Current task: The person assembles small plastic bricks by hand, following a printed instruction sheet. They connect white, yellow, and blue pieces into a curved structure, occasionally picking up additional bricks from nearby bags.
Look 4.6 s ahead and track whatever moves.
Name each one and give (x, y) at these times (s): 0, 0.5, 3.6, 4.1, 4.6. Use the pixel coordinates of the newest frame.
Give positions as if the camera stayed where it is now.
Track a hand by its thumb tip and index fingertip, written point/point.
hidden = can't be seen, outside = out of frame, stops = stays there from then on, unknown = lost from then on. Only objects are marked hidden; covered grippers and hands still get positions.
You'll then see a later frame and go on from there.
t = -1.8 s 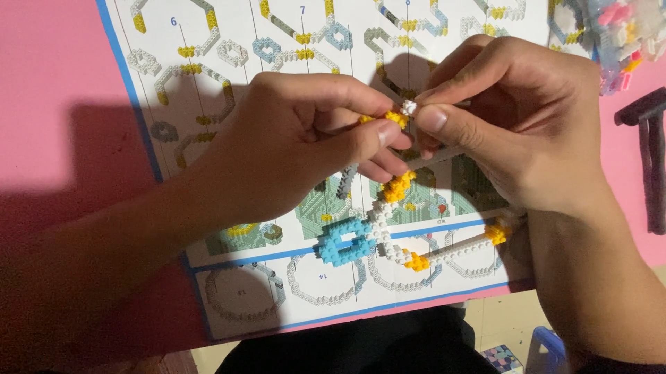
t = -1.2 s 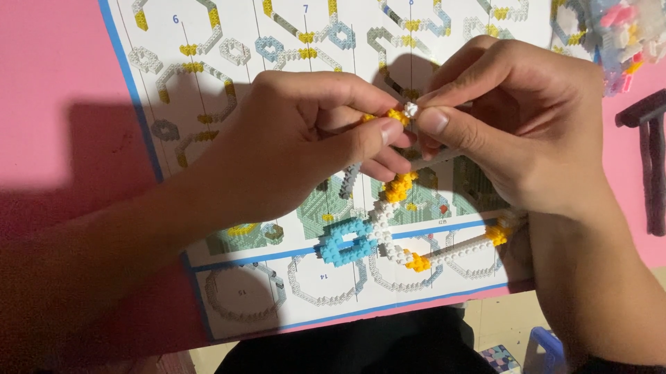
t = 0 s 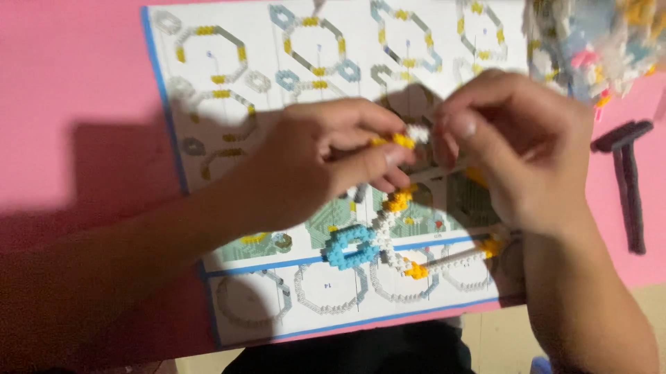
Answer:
yellow, white and gray brick strip: (387, 142) (390, 160) (409, 132) (410, 137) (404, 144)
small white brick: (417, 133) (421, 151) (433, 123) (429, 126) (422, 135)
left hand: (401, 158)/(407, 147) (393, 183)/(393, 170) (411, 144)/(416, 137) (411, 148)/(414, 144) (398, 161)/(419, 143)
right hand: (449, 112)/(442, 121) (422, 162)/(427, 156) unknown

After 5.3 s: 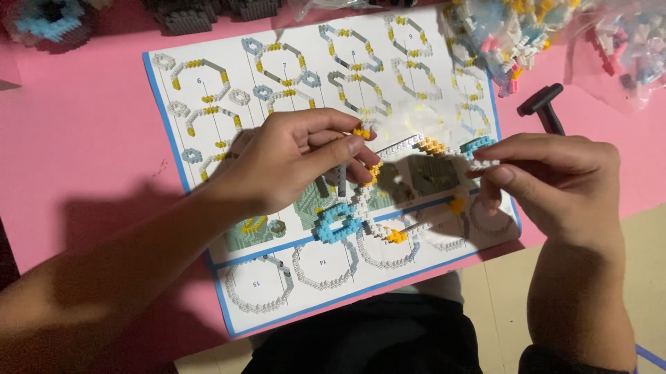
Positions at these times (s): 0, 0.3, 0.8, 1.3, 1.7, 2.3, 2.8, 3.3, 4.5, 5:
yellow, white and gray brick strip: (357, 135) (365, 134) (365, 135) (361, 137) (340, 137) (284, 107) (248, 70) (241, 76) (215, 97) (213, 84)
small white brick: (368, 126) (375, 124) (374, 126) (373, 128) (349, 128) (293, 93) (261, 53) (248, 61) hidden hidden
white brick: hidden hidden hidden (574, 107) (381, 96) (305, 90) (274, 2) (261, 51) (234, 54) (241, 57)
left hand: (358, 145)/(370, 144) (364, 143)/(373, 142) (366, 144)/(374, 145) (357, 148)/(375, 133) (339, 141)/(350, 138) (289, 107)/(306, 99) (253, 76)/(268, 61) (247, 73)/(262, 62) (216, 71)/(227, 62) (226, 72)/(235, 60)
right hand: (491, 172)/(484, 153) (638, 95)/(632, 96) (639, 88)/(641, 101) (531, 117)/(543, 116) (380, 110)/(379, 93) (313, 91)/(306, 82) (283, 10)/outside (272, 53)/(265, 43) (244, 55)/(237, 41) (249, 61)/(248, 52)

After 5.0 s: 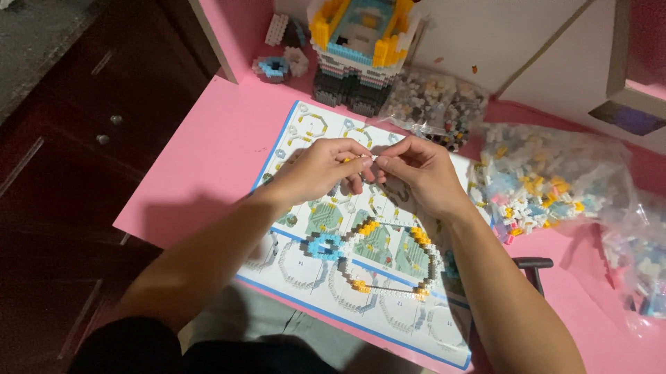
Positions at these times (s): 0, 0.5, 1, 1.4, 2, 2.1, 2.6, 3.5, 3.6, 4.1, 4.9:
yellow, white and gray brick strip: (353, 162) (352, 165) (356, 166) (358, 171) (358, 171) (358, 172) (355, 172) (353, 172) (353, 173) (352, 178) (353, 180)
left hand: (365, 160)/(372, 158) (366, 161)/(373, 160) (368, 172)/(375, 162) (371, 176)/(375, 168) (368, 179)/(372, 168) stops

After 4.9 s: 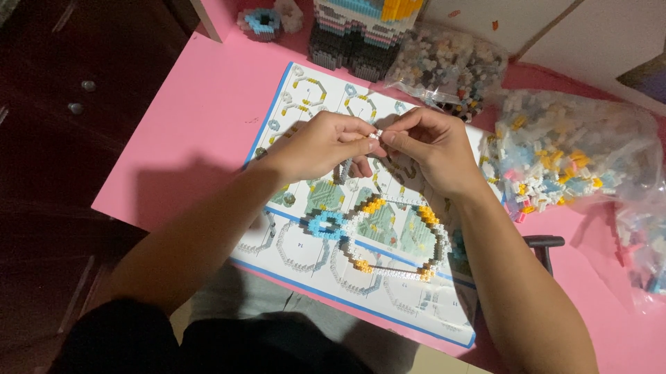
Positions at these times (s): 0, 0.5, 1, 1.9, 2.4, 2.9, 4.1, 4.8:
yellow, white and gray brick strip: (356, 149) (356, 149) (354, 152) (303, 74) (306, 78) (308, 88) (364, 170) (361, 172)
white brick: (379, 133) (377, 133) (380, 134) (314, 43) (314, 42) (324, 53) (387, 153) (388, 151)
left hand: (369, 144)/(375, 139) (371, 144)/(376, 138) (375, 137)/(383, 140) (303, 51)/(319, 57) (307, 54)/(312, 64) (315, 65)/(320, 69) (385, 156)/(389, 163) (382, 155)/(387, 163)
right hand: (383, 138)/(385, 132) (381, 140)/(383, 133) (380, 141)/(383, 133) (471, 89)/(447, 114) (460, 92)/(440, 120) (447, 98)/(441, 124) (393, 155)/(384, 165) (393, 153)/(387, 163)

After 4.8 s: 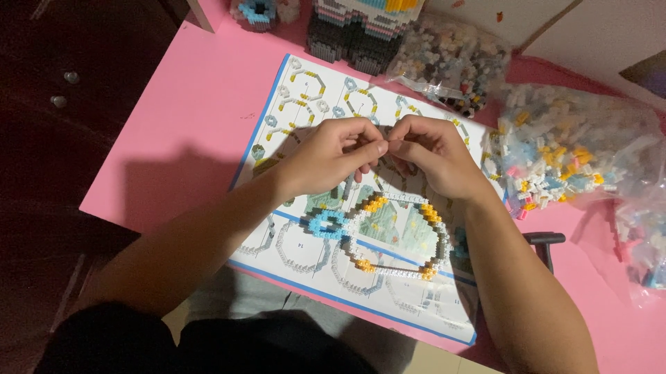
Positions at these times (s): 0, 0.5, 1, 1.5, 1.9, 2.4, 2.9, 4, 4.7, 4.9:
yellow, white and gray brick strip: (359, 164) (362, 158) (364, 161) (362, 160) (362, 162) (359, 169) (359, 167) (360, 184) (359, 188) (359, 189)
white brick: (386, 142) (386, 136) (390, 135) (389, 138) (392, 143) (390, 148) (389, 143) (393, 164) stops
small gray brick: hidden hidden hidden hidden hidden (407, 124) (398, 130) (400, 157) (401, 168) (401, 169)
left hand: (380, 147)/(385, 155) (379, 144)/(385, 152) (389, 146)/(391, 148) (389, 148)/(390, 153) (387, 153)/(399, 145) (379, 156)/(395, 149) (380, 147)/(395, 144) (390, 171)/(401, 169) stops
right hand: (391, 145)/(385, 155) (394, 137)/(388, 146) (503, 118)/(490, 129) (483, 119)/(482, 132) (488, 115)/(491, 125) (414, 133)/(408, 130) (402, 136)/(397, 130) (404, 163)/(401, 162) (406, 167)/(404, 168) (405, 167)/(403, 167)

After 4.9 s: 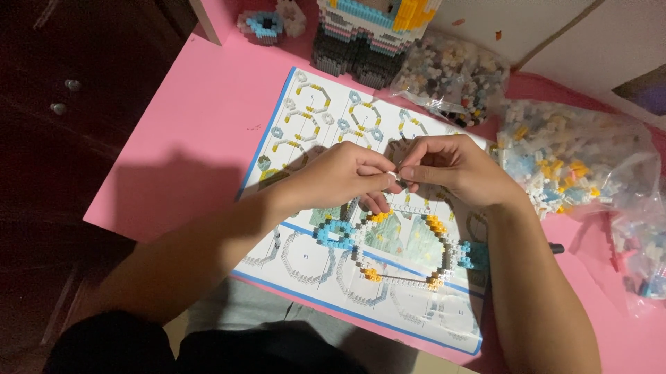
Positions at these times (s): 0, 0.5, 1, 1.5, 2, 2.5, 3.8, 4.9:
yellow, white and gray brick strip: (360, 197) (360, 195) (286, 66) (297, 81) (302, 86) (314, 95) (313, 97) (360, 187)
white brick: (392, 176) (394, 174) (280, 28) (305, 44) (314, 51) (328, 61) (325, 61) (390, 167)
small gray brick: (401, 178) (403, 176) (406, 159) (404, 162) (403, 161) (402, 160) (406, 165) (402, 172)
left hand: (392, 183)/(402, 178) (391, 175)/(401, 173) (276, 40)/(290, 38) (297, 53)/(315, 50) (305, 60)/(319, 55) (322, 71)/(330, 69) (319, 72)/(336, 66) (387, 175)/(393, 169)
right hand: (405, 176)/(402, 176) (408, 171)/(401, 171) (409, 159)/(407, 158) (407, 165)/(402, 163) (406, 164)/(402, 163) (406, 163)/(402, 162) (410, 167)/(406, 166) (406, 180)/(405, 169)

